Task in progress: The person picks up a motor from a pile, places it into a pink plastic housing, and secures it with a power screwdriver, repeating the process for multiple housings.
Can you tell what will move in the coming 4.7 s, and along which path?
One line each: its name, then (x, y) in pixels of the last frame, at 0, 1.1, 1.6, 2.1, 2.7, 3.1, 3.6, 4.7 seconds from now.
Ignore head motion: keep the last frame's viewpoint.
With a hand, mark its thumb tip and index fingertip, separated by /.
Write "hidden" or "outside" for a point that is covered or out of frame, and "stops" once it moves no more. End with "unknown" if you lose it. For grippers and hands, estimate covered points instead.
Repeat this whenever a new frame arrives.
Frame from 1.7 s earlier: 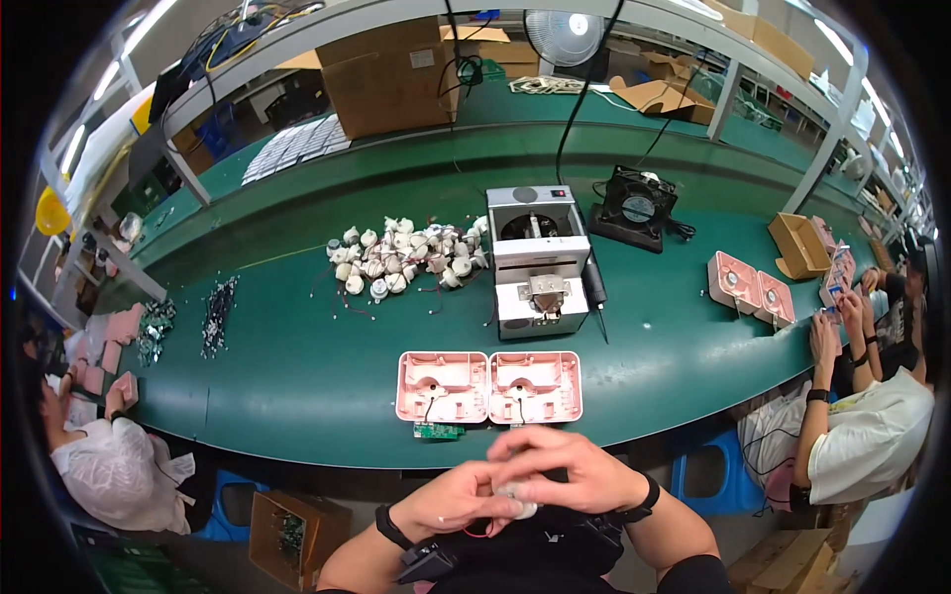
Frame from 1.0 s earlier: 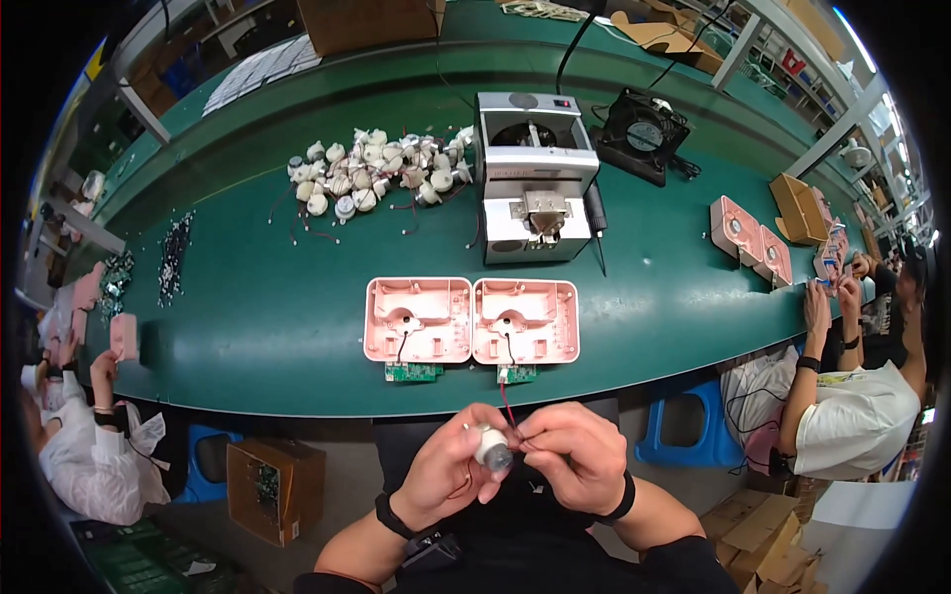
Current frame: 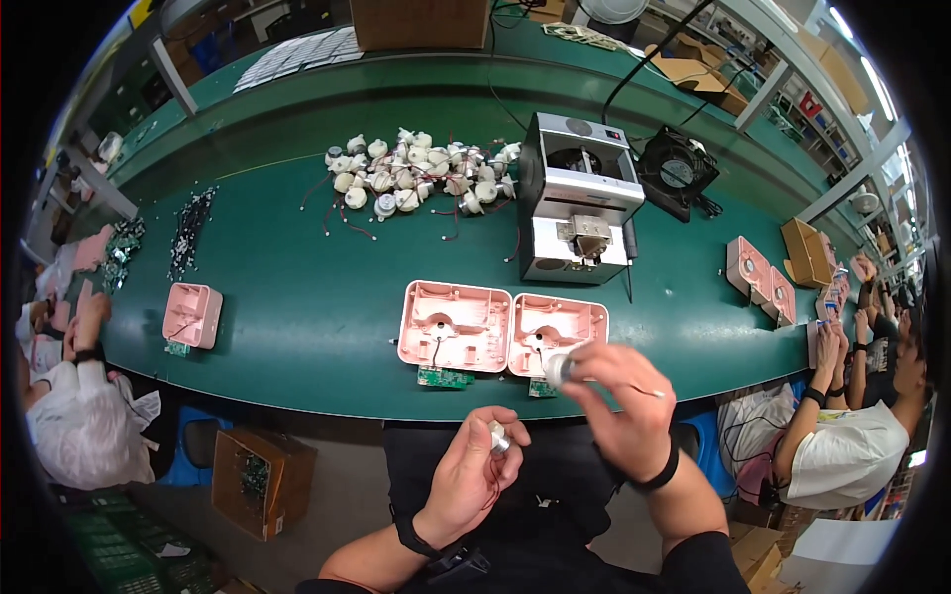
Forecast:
small white motor with wires: (562, 368) (553, 331) stops
small white motor with wires: (498, 438) (491, 455) (505, 446) (509, 456) (450, 337) (447, 323) stops
black power screwdriver: (630, 238) (630, 238) (630, 238) (630, 238) hidden hidden hidden (735, 190)
left hand: (472, 421)/(512, 413) (489, 456)/(498, 439) (517, 464)/(502, 431) (512, 460)/(503, 449) (408, 354)/(391, 314) (423, 348)/(416, 312) (401, 356)/(386, 320) (517, 377)/(540, 297)
right hand: (562, 392)/(577, 375) (570, 409)/(579, 379) (531, 469)/(530, 445) (516, 466)/(518, 445) (471, 350)/(456, 332) (459, 343)/(449, 323) (626, 207)/(639, 190) (705, 143)/(699, 153)

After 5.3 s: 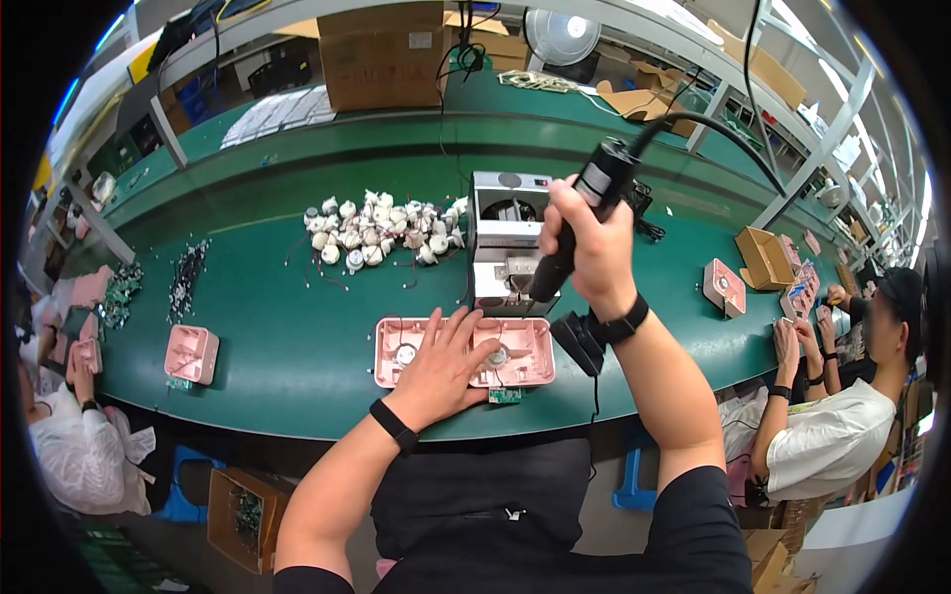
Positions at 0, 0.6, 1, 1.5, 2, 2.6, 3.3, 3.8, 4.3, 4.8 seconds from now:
black power screwdriver: (582, 220) (577, 282) (569, 279) (591, 209) (553, 287) (593, 270) (579, 251) (476, 289) (457, 284) (599, 221)
left hand: (485, 387)/(494, 338) (490, 385)/(501, 345) (490, 385)/(500, 341) (491, 388)/(497, 343) (493, 387)/(489, 325) (493, 390)/(491, 322) (395, 354)/(370, 325) (411, 358)/(386, 319) stops
right hand: (554, 185)/(562, 191) (534, 274)/(549, 265) (530, 269)/(545, 258) (564, 185)/(569, 187) (503, 281)/(516, 264) (548, 246)/(561, 234) (544, 225)/(549, 220) (415, 296)/(429, 272) (406, 292)/(421, 273) (565, 186)/(568, 188)

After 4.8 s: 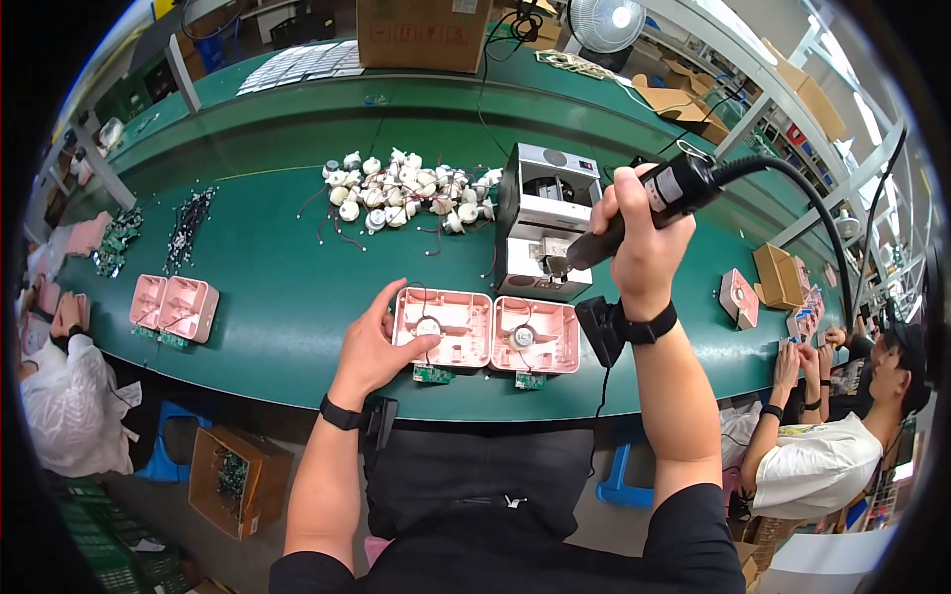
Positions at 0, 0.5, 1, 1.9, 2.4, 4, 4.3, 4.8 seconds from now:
pink plastic housing: (443, 327) (443, 327) (443, 327) (443, 327) (443, 327) (680, 273) (704, 283) (704, 283)
pink plastic housing: (535, 334) (535, 334) (535, 334) (535, 334) (535, 334) (717, 282) (725, 283) (738, 298)
small white motor with wires: (523, 337) (523, 337) (523, 337) (523, 337) (523, 337) (715, 278) hidden hidden
small white motor with wires: (428, 330) (428, 330) hidden hidden hidden (681, 273) (703, 284) (703, 284)
black power screwdriver: (642, 212) (547, 249) (440, 267) (421, 247) (435, 218) (332, 302) (344, 316) (550, 387)
left hand: (431, 337)/(402, 286) (435, 339)/(408, 290) (439, 347)/(410, 296) (441, 337)/(413, 285) (416, 332)/(386, 269) (362, 342)/(354, 343) (370, 363)/(361, 359) (522, 445)/(515, 412)
right hand: (617, 173)/(618, 176) (484, 235)/(502, 214) (383, 277)/(398, 258) (369, 249)/(391, 247) (372, 215)/(401, 212) (706, 284)/(705, 289) (727, 274)/(729, 269) (526, 397)/(523, 357)

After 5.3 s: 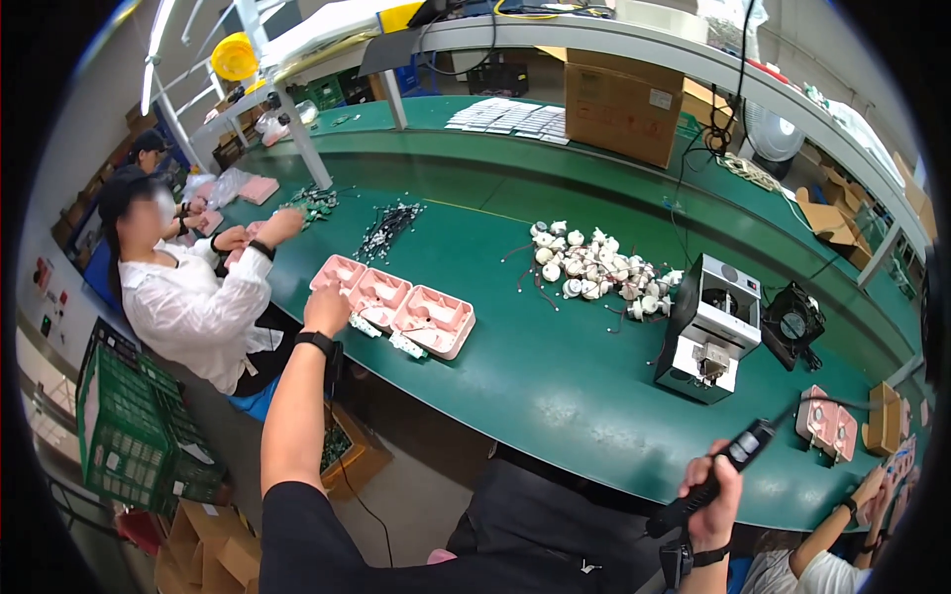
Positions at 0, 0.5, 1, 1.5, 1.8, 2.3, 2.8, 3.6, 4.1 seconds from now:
black power screwdriver: (710, 478) (659, 436) (684, 425) (719, 454) (790, 415) (760, 367) (739, 382) stops
pink plastic housing: (434, 322) (529, 334) (631, 373) (676, 404) (680, 414) stops
pink plastic housing: (379, 298) (458, 317) (556, 352) (606, 382) (611, 391) stops
pink plastic housing: (337, 279) (405, 297) (490, 325) (534, 352) (538, 362) stops
small white motor with wires: hidden hidden hidden hidden hidden hidden (525, 247) (491, 247) (508, 259)
small white motor with wires: hidden hidden hidden hidden hidden hidden (515, 263) (485, 256) hidden
left hand: (339, 291)/(334, 289) (408, 325)/(406, 320) (500, 358)/(494, 349) (557, 393)/(548, 383) (544, 301)/(530, 291) (528, 235)/(531, 213) (517, 253)/(533, 239) (500, 267)/(503, 246) (524, 270)/(521, 251)
right hand: (730, 460)/(721, 451) (629, 436)/(632, 416) (653, 423)/(658, 402) (685, 462)/(698, 439) (780, 406)/(784, 395) (748, 368)/(756, 357) (759, 415)/(776, 394) (755, 490)/(771, 480) (746, 498)/(760, 489)

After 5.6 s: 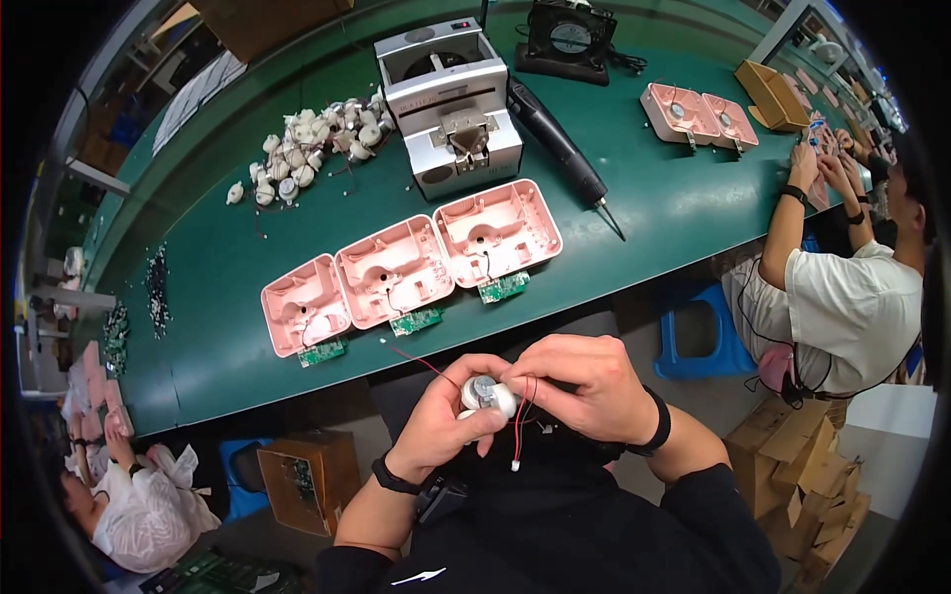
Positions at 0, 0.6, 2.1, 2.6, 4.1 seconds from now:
small white motor with wires: (483, 391) (504, 397) (481, 263) stops
small white motor with wires: (504, 402) (481, 403) (485, 429) (459, 411) (385, 315)
small white motor with wires: (471, 422) (483, 437) (468, 448) (452, 442) (474, 444)
left hand: (503, 409)/(508, 363) (494, 397)/(508, 377) (496, 445)/(504, 399) (465, 423)/(474, 385) (481, 451)/(485, 424)
right hand: (518, 383)/(517, 374) (517, 404)/(514, 380) (516, 276)/(481, 264) (508, 402)/(473, 385) (415, 315)/(400, 299)

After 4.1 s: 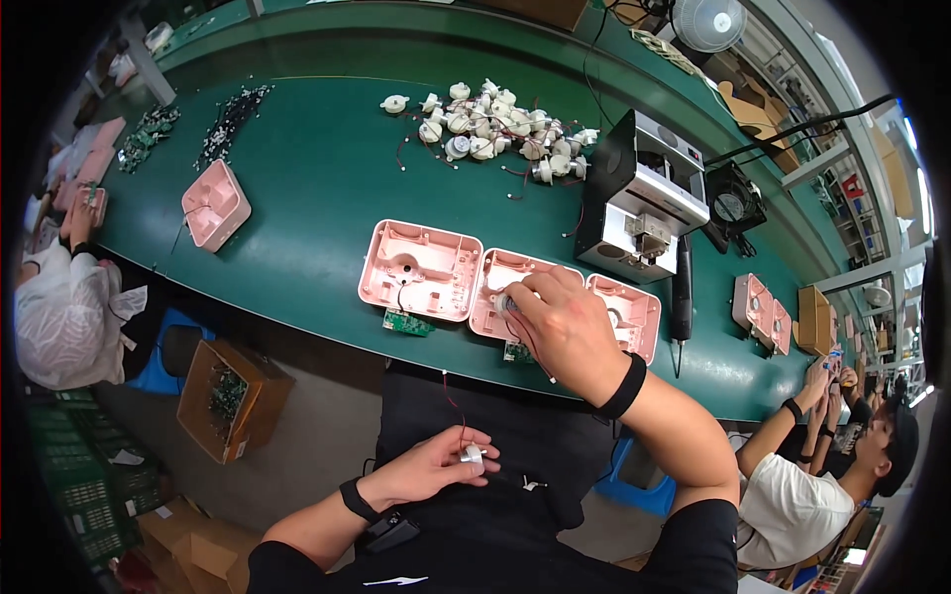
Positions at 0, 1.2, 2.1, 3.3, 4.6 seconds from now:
black power screwdriver: (682, 290) (682, 290) (682, 290) (678, 264) (772, 286)
small white motor with wires: (471, 456) (492, 444) (376, 299) (392, 249) (392, 249)
left hand: (481, 466)/(491, 444) (493, 467)/(506, 425) (383, 315)/(383, 281) (366, 241)/(349, 204) (368, 243)/(359, 216)
right hand: (517, 317)/(517, 296) (540, 360)/(524, 332) (571, 416)/(571, 411) (660, 233)/(661, 235) (758, 251)/(759, 244)

